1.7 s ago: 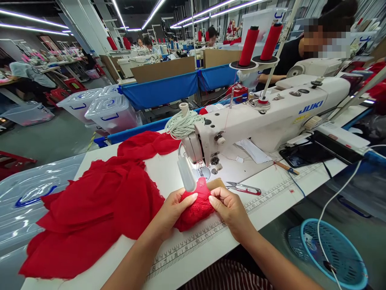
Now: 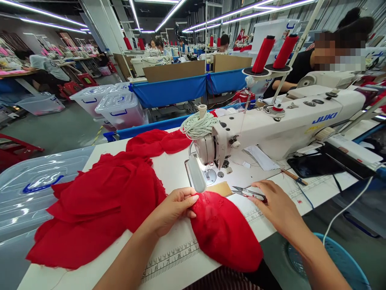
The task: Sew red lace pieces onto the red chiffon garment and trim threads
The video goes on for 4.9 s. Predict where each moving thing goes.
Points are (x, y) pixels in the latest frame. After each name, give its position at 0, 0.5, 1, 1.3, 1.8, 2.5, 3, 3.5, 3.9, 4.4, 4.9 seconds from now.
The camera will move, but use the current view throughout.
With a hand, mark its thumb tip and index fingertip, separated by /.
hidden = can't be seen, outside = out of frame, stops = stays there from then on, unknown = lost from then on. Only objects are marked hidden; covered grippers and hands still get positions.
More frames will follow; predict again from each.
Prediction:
red chiffon piece with lace: (226, 231) (221, 231) (221, 230) (220, 230) (217, 233) (216, 231) stops
metal thread snips: (249, 193) (247, 187) (238, 199) (228, 202) (223, 203) (220, 204) stops
left hand: (202, 197)/(195, 206) (201, 194)/(197, 198) (203, 198)/(198, 204) (204, 200)/(202, 204) (209, 202)/(204, 207) (206, 194)/(201, 209) (210, 200)/(213, 199) (210, 200)/(213, 198) (209, 199)/(213, 198) (209, 199)/(213, 200) (208, 196)/(213, 202)
right hand: (251, 194)/(249, 189) (253, 190)/(250, 186) (239, 201)/(236, 200) (224, 203)/(222, 215) (218, 203)/(213, 212) (216, 208)/(219, 227) (215, 209)/(217, 227) (215, 208)/(214, 223) (215, 209)/(216, 226) (215, 210)/(212, 223) (215, 208)/(212, 222)

